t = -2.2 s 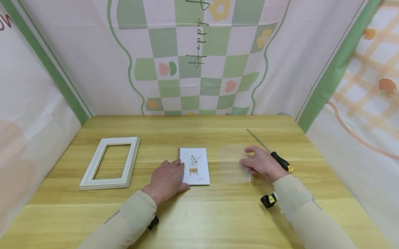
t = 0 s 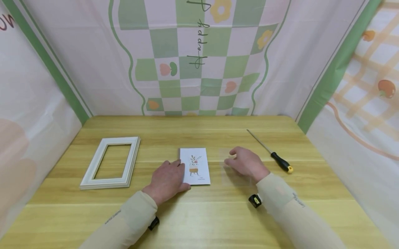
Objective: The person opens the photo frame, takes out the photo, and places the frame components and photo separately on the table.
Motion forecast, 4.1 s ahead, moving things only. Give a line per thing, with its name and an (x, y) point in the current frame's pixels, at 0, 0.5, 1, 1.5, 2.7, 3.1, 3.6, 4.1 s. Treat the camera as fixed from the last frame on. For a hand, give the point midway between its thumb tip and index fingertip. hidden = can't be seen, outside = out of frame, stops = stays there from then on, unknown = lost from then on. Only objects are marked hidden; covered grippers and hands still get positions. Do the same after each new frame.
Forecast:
white photo with plant drawing: (195, 166) (195, 166) (195, 166) (194, 165) (190, 165) (191, 165) (189, 164) (181, 163)
left hand: (194, 179) (194, 179) (195, 178) (195, 178) (192, 176) (190, 169) (188, 164) (179, 161)
right hand: (236, 157) (219, 164) (215, 165) (213, 164) (211, 170) stops

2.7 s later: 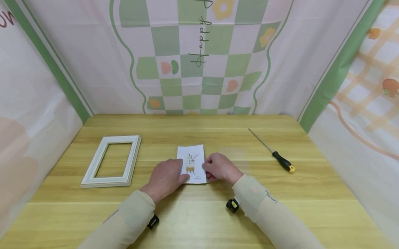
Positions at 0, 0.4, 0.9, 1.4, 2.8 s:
white photo with plant drawing: (191, 164) (192, 164) (190, 163) (182, 162) (158, 162)
left hand: (193, 176) (192, 168) (189, 164) (180, 160) (155, 170)

